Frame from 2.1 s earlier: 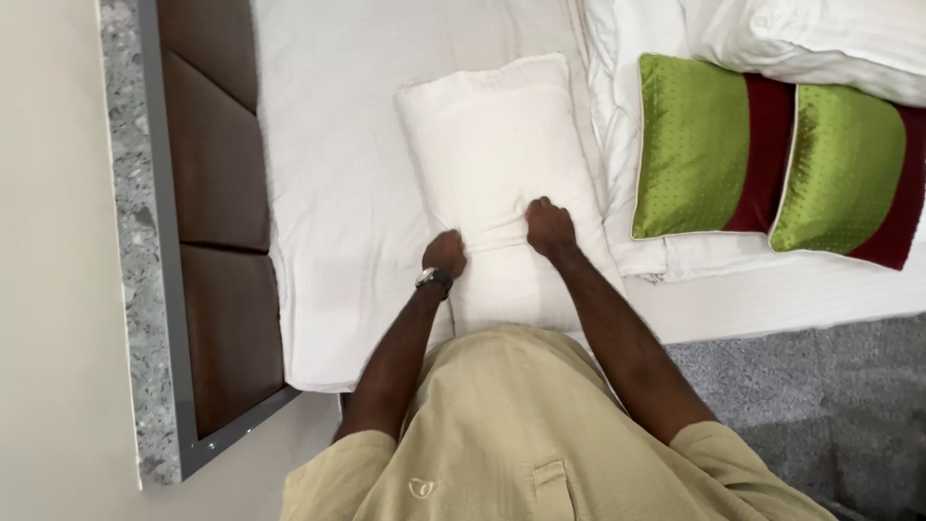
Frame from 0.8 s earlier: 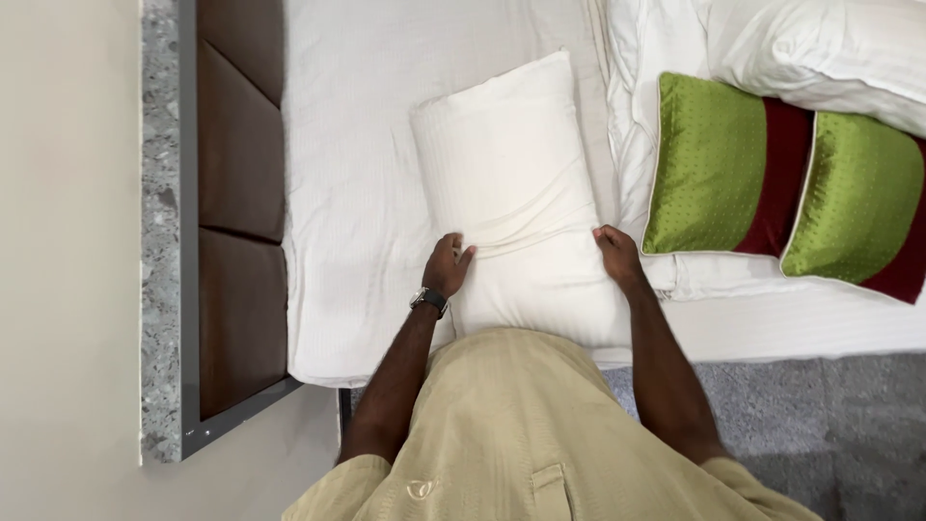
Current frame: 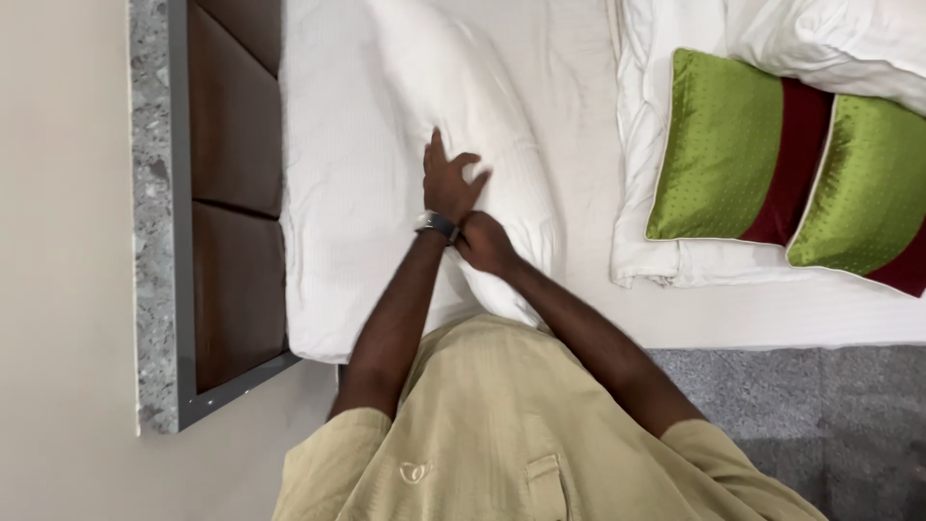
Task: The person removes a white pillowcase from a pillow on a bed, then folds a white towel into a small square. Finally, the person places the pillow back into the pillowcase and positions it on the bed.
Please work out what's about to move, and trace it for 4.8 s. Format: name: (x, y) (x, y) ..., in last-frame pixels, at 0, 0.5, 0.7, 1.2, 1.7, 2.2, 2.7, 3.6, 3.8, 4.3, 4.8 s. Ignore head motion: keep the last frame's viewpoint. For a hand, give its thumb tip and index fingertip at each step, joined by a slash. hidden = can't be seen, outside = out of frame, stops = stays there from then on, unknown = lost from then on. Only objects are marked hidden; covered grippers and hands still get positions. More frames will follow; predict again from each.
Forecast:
white pillow: (475, 152) (454, 167) (454, 172) (454, 177) (458, 200) (463, 213) (535, 191) (580, 208) (555, 191) (475, 191) (466, 190)
white pillowcase: (485, 166) (459, 179) (459, 182) (461, 189) (466, 213) (473, 225) (539, 212) (579, 223) (552, 211) (484, 204) (479, 213)
left hand: (487, 173)/(476, 156) (447, 206)/(445, 202) (446, 207)/(439, 198) (451, 227)/(448, 222) (482, 273)/(476, 275) (464, 299)/(460, 296) (488, 284)/(480, 281) (513, 294)/(499, 269) (512, 237)/(514, 223) (485, 217)/(485, 222) (512, 268)/(506, 273)
right hand: (449, 239)/(456, 240) (466, 166)/(462, 154) (464, 167)/(464, 167) (502, 224)/(496, 221) (520, 196)/(521, 194) (533, 236)/(531, 236) (574, 257)/(571, 254) (650, 231)/(648, 234) (583, 227)/(580, 229) (517, 237)/(517, 224) (501, 156)/(503, 152)

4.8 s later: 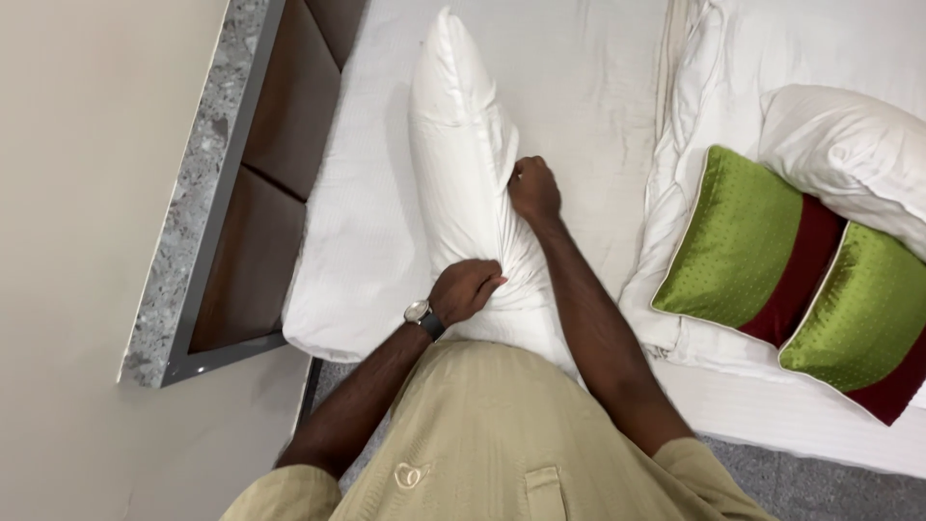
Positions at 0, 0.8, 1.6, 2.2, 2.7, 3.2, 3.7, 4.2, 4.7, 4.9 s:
white pillow: (476, 195) (498, 196) (521, 172) (525, 174) (509, 202) (505, 197) (504, 201) (503, 210) (513, 193) (533, 161)
white pillowcase: (482, 220) (500, 218) (519, 193) (527, 201) (512, 217) (508, 215) (507, 219) (507, 225) (517, 212) (532, 187)
left hand: (503, 277)/(495, 281) (497, 262)/(488, 267) (504, 340)/(488, 256) (497, 332)/(492, 271) (457, 264)/(463, 250) (486, 252)/(478, 225) (469, 276)/(468, 275) (466, 287)/(461, 287) (492, 329)/(467, 246) (508, 285)/(493, 199)
right hand: (514, 175)/(517, 173) (546, 240)/(542, 236) (564, 250)/(562, 235) (537, 260)/(533, 275) (556, 255)/(572, 239) (557, 238)/(558, 229) (567, 276)/(571, 277) (588, 287)/(588, 304) (596, 258)/(598, 283) (506, 297)/(529, 315)

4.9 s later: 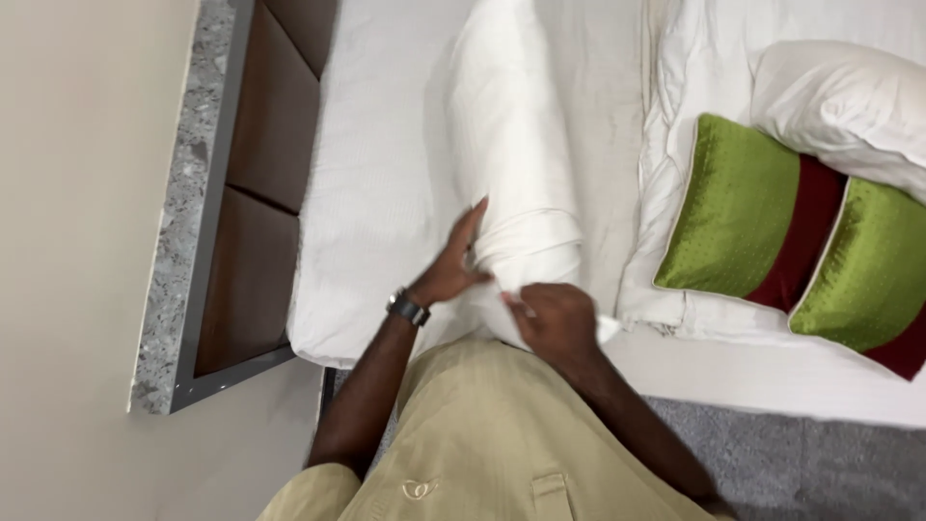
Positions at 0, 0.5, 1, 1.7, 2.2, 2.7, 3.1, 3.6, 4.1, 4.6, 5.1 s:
white pillow: (515, 159) (489, 177) (485, 178) (487, 188) (486, 198) (483, 195) (475, 201) (529, 216) stops
white pillowcase: (518, 185) (498, 199) (493, 200) (495, 212) (494, 233) (494, 224) (486, 229) (533, 240) (529, 247) stops
left hand: (506, 285)/(481, 202) (495, 191)/(489, 185) (494, 190)/(486, 190) (487, 204)/(482, 206) (500, 269)/(495, 269) (519, 273)/(498, 249) (502, 275)/(474, 245) (461, 280)/(455, 258) (480, 261)/(483, 239) (488, 251)/(489, 247) (484, 260)/(484, 257)
right hand: (505, 299)/(529, 313) (468, 272)/(478, 247) (502, 182)/(502, 175) (513, 209)/(515, 210) (527, 258)/(526, 256) (542, 215)/(535, 206) (538, 234)/(529, 234) (495, 283)/(498, 266) (584, 265)/(588, 252) (577, 263)/(576, 259) (584, 268)/(589, 260)

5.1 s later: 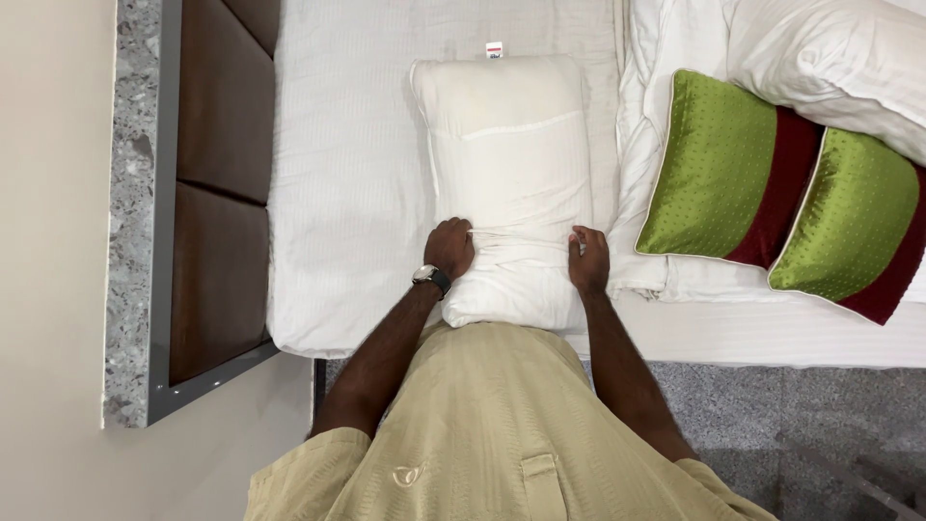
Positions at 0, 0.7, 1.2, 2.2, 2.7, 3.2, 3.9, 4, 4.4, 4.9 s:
white pillow: (509, 188) (511, 197) (506, 186) (463, 140) (438, 155) (458, 155) (466, 173) (468, 171) (467, 173) (480, 183)
white pillowcase: (514, 224) (516, 233) (516, 220) (468, 175) (445, 190) (467, 207) (471, 230) (473, 221) (471, 216) (481, 217)
left hand: (467, 236)/(468, 233) (471, 251)/(465, 255) (481, 270)/(454, 243) (452, 215)/(452, 214) (427, 186)/(414, 168) (447, 226)/(444, 227) (446, 272)/(442, 275) (455, 275)/(449, 279) (491, 299)/(437, 246) (473, 290)/(441, 255)
right hand: (572, 236)/(576, 227) (590, 253)/(589, 271) (592, 224)/(588, 218) (494, 143)/(502, 118) (457, 164)/(459, 157) (494, 181)/(496, 180) (499, 236)/(505, 226) (513, 228)/(524, 210) (516, 300)/(520, 262) (527, 270)/(527, 265)

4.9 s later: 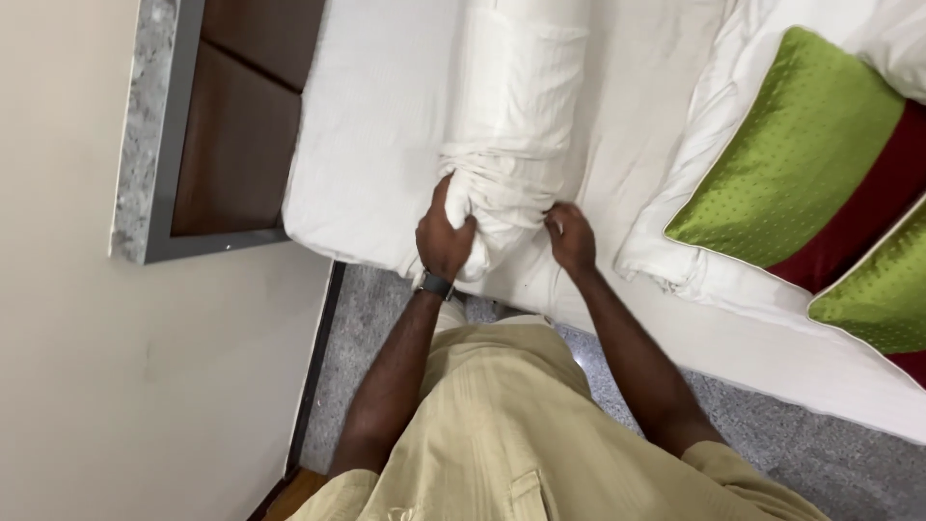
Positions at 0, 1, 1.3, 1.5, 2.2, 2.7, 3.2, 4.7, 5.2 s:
white pillow: (518, 104) (565, 168) (554, 162) (555, 155) (555, 142) (556, 137) (547, 140) (472, 63) (450, 74)
white pillowcase: (509, 145) (548, 202) (535, 197) (536, 193) (534, 188) (526, 194) (524, 195) (475, 127) (464, 168)
left hand: (474, 220)/(448, 171) (430, 205)/(428, 193) (493, 169)/(497, 138) (506, 159)/(510, 154) (517, 162)/(501, 173) (501, 174)/(476, 189) (477, 227)/(477, 181) (439, 114)/(432, 117) (426, 195)/(416, 185)
right hand: (547, 220)/(549, 214) (492, 258)/(487, 251) (589, 177)/(613, 154) (592, 167)/(601, 163) (585, 176)/(587, 170) (570, 212)/(569, 210) (589, 253)/(577, 245) (497, 108)/(497, 106) (501, 205)/(499, 208)

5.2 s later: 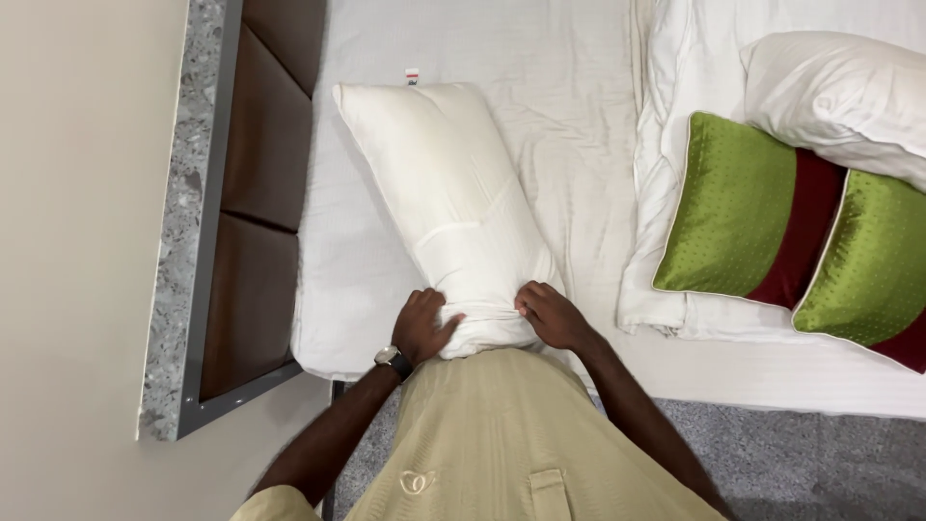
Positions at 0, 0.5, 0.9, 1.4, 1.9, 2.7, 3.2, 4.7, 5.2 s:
white pillow: (456, 210) (442, 211) (440, 221) (501, 176) (518, 136) (442, 156) (452, 153) (545, 153) (545, 155)
white pillowcase: (485, 282) (474, 266) (470, 276) (496, 221) (505, 184) (427, 210) (434, 206) (556, 227) (558, 221)
left hand: (459, 313)/(446, 306) (442, 301)/(415, 285) (445, 292)/(398, 293) (422, 257)/(404, 229) (497, 224)/(481, 182) (417, 246)/(411, 239) (363, 260)/(362, 261) (517, 244)/(525, 241) (605, 401)/(633, 377)
right hand: (523, 305)/(522, 308) (537, 255)/(549, 248) (543, 256)/(550, 263) (566, 232)/(570, 258) (486, 268)/(489, 266) (488, 315)/(507, 292) (482, 302)/(499, 288) (582, 277)/(599, 245) (553, 282)/(547, 269)

